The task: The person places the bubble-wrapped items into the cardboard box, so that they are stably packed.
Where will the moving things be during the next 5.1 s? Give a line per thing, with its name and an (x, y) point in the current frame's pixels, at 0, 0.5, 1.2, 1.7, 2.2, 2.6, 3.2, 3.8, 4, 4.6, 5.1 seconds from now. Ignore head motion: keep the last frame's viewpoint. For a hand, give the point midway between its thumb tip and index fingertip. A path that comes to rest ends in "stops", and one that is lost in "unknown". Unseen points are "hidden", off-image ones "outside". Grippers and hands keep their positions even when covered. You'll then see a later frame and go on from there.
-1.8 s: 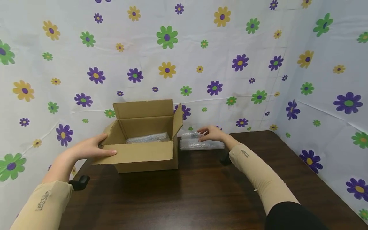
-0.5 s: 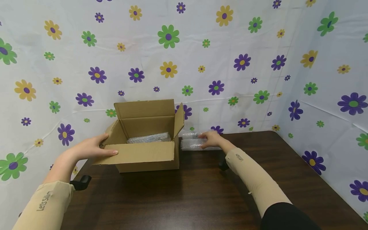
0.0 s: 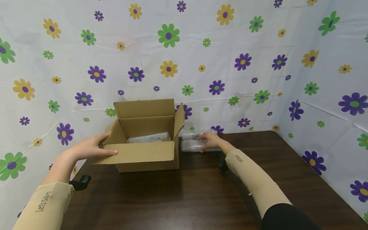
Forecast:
long white bubble-wrapped item: (202, 146) (203, 146) (204, 144) (208, 135) (210, 127) (211, 121) (213, 110) (211, 98) (206, 94) (187, 94) (168, 97)
right hand: (198, 146) (198, 147) (201, 145) (204, 135) (206, 126) (208, 121) (209, 109) (206, 96) (201, 92) (182, 92) (163, 95)

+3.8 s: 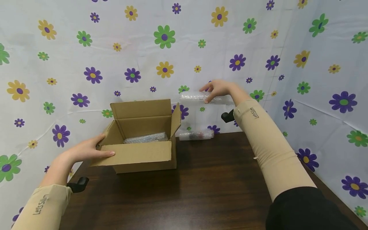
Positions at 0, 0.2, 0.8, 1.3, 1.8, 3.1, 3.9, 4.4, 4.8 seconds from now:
long white bubble-wrapped item: (206, 98) (202, 94) (183, 94) (165, 98) (147, 104) (138, 122) (141, 126) (146, 139) (146, 139)
right hand: (202, 96) (197, 92) (179, 92) (160, 95) (142, 101) (131, 120) (134, 126) (136, 125) (139, 122)

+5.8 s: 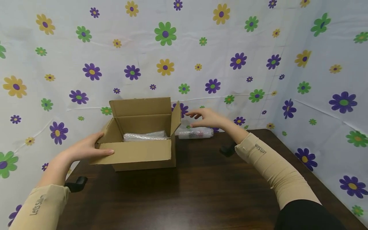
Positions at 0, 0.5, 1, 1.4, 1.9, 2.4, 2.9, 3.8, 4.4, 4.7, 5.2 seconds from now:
bubble-wrapped item with pink and dark markings: (195, 134) (195, 134) (195, 134) (194, 133) (194, 132) (194, 132) (193, 131) (194, 132) (196, 126) (200, 124) (206, 121)
right hand: (187, 120) (192, 129) (192, 131) (193, 132) (194, 131) (192, 132) (192, 134) (194, 134) (198, 128) (202, 126) (208, 123)

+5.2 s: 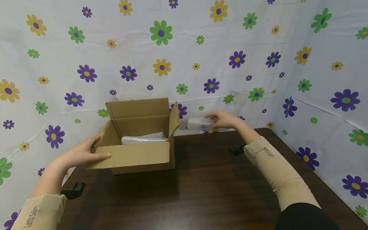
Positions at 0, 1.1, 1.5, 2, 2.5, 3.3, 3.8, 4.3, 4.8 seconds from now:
bubble-wrapped item with pink and dark markings: (204, 124) (205, 100) (191, 93) (168, 94) (147, 99) (141, 116) (141, 119) (143, 121) (144, 137)
right hand: (207, 123) (207, 99) (191, 91) (169, 93) (147, 98) (138, 114) (138, 118) (140, 119) unknown

